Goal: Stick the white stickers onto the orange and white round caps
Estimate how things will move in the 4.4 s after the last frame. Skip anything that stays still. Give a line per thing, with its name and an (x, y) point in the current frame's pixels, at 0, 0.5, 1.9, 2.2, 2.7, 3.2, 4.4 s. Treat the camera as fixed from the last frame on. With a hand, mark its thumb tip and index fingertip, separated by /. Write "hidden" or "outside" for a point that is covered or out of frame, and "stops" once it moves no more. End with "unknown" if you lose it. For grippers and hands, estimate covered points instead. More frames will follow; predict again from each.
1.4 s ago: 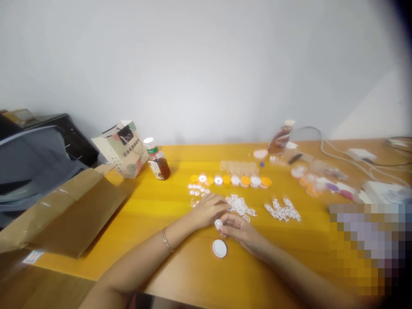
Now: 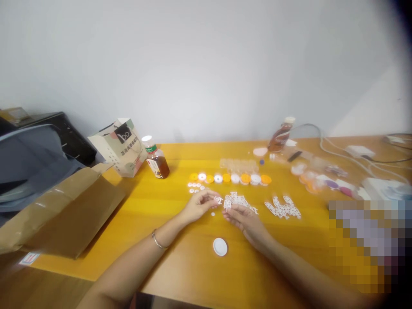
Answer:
white round cap with orange underside: (220, 246) (220, 246) (220, 246) (220, 246) (220, 246) (224, 220) (225, 219)
small white disc: (227, 206) (223, 210) (224, 206) (224, 207) (216, 200) (222, 210) (225, 217)
white patterned sticker: (219, 200) (219, 207) (222, 204) (222, 204) (215, 198) (221, 209) (224, 215)
left hand: (218, 202)/(219, 197) (218, 207)/(224, 204) (224, 207)/(223, 208) (224, 207)/(221, 209) (217, 199)/(214, 201) (222, 213)/(221, 211) (225, 219)/(230, 214)
right hand: (228, 209)/(227, 211) (226, 213)/(224, 215) (228, 210)/(225, 211) (228, 210)/(224, 212) (225, 258)/(221, 227) (228, 224)/(226, 220) (225, 223)/(223, 218)

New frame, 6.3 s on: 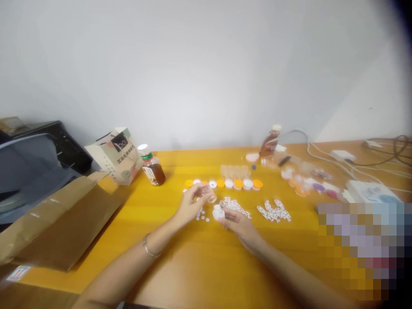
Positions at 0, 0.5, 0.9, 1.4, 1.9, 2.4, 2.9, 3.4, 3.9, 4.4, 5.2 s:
white round cap with orange underside: (219, 214) (218, 218) (218, 220) (215, 222) stops
clear plastic dome cover: (210, 197) (216, 212) (216, 214) (215, 214) stops
left hand: (209, 194)/(209, 186) (215, 213)/(216, 204) (216, 215)/(216, 207) (213, 212)/(219, 203) (214, 213)/(219, 206) (212, 212)/(219, 207) (215, 215)/(217, 206) (213, 214)/(218, 204) (213, 215)/(216, 207) (211, 211)/(213, 208) (215, 215)/(217, 213)
right hand: (219, 219)/(215, 210) (217, 221)/(213, 215) (217, 224)/(214, 219) (217, 224)/(215, 226) (216, 225)/(214, 226) (216, 224)/(214, 227) (216, 225)/(215, 227) (216, 225)/(215, 226) (216, 226)/(214, 226) (216, 226)/(213, 226) (217, 224)/(217, 229)

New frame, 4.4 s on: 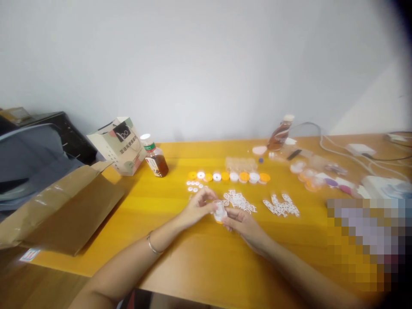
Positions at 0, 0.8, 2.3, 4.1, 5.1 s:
white round cap with orange underside: (220, 215) (222, 217) (220, 210) hidden (322, 193)
clear plastic dome cover: (220, 209) (221, 210) (219, 206) hidden (323, 189)
left hand: (216, 203)/(218, 200) (221, 207)/(222, 205) (226, 222)/(222, 206) (238, 282)/(250, 257) (195, 188)/(195, 187)
right hand: (221, 218)/(218, 218) (222, 216)/(222, 221) (225, 215)/(220, 214) (277, 183)/(278, 183) (222, 224)/(234, 234)

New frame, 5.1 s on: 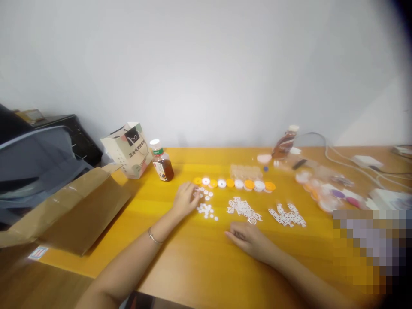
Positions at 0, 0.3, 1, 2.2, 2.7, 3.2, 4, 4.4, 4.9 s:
small white disc: (196, 191) (195, 193) (227, 233) (227, 234) hidden hidden hidden hidden hidden
orange round cap: hidden hidden hidden (205, 184) (227, 234) stops
left hand: (200, 194)/(200, 193) (196, 193)/(197, 194) (233, 240)/(228, 233) (209, 190)/(208, 183) (229, 242)/(229, 232) (205, 206)/(207, 205) (197, 205)/(197, 205) stops
right hand: (227, 231)/(239, 242) (228, 232)/(239, 242) (232, 221)/(243, 231) (233, 219)/(245, 229) stops

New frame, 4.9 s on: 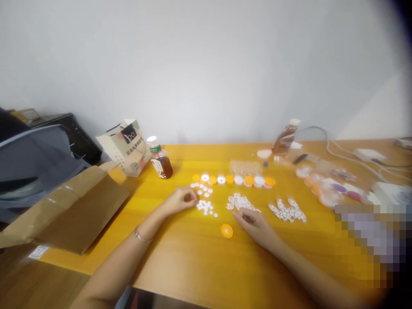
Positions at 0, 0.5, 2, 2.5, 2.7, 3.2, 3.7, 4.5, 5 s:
left hand: (196, 201)/(196, 201) (222, 221)/(221, 222) (225, 231)/(225, 230) (226, 232)/(226, 230) (222, 231)/(226, 226) (221, 233)/(229, 227) (220, 232)/(228, 227) (220, 233)/(227, 229) (220, 236)/(225, 230)
right hand: (235, 213)/(247, 224) (227, 224)/(226, 226) (231, 238)/(228, 232) (229, 235)/(226, 230) (230, 233)/(226, 228) (230, 233)/(224, 229) (232, 234)/(223, 231) (232, 234)/(225, 229) (232, 234)/(225, 233)

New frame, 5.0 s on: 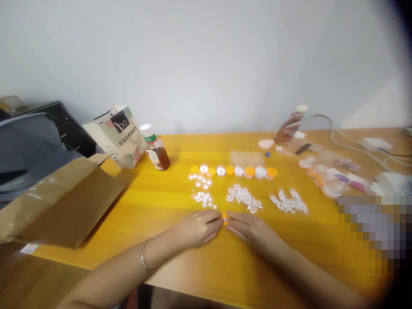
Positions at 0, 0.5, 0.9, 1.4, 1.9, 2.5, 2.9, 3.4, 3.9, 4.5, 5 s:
orange round cap: (226, 219) (227, 219) (228, 218) (229, 211) (230, 206) (226, 211) (225, 213) (223, 219) stops
left hand: (219, 228)/(225, 223) (223, 224)/(226, 224) (225, 219)/(226, 220) (221, 214)/(225, 210) (206, 206)/(207, 208) (204, 206)/(201, 209) (214, 216)/(220, 212) (216, 218)/(222, 215) (216, 222)/(224, 217) (215, 226)/(225, 216) (215, 226)/(225, 217)
right hand: (231, 226)/(224, 225) (230, 225)/(225, 225) (230, 224)/(226, 226) (228, 216)/(225, 206) (231, 211)/(229, 201) (228, 216)/(224, 203) (227, 218)/(223, 205) (226, 226)/(218, 210) (228, 225)/(219, 210) (229, 224)/(226, 218) (228, 224)/(226, 219)

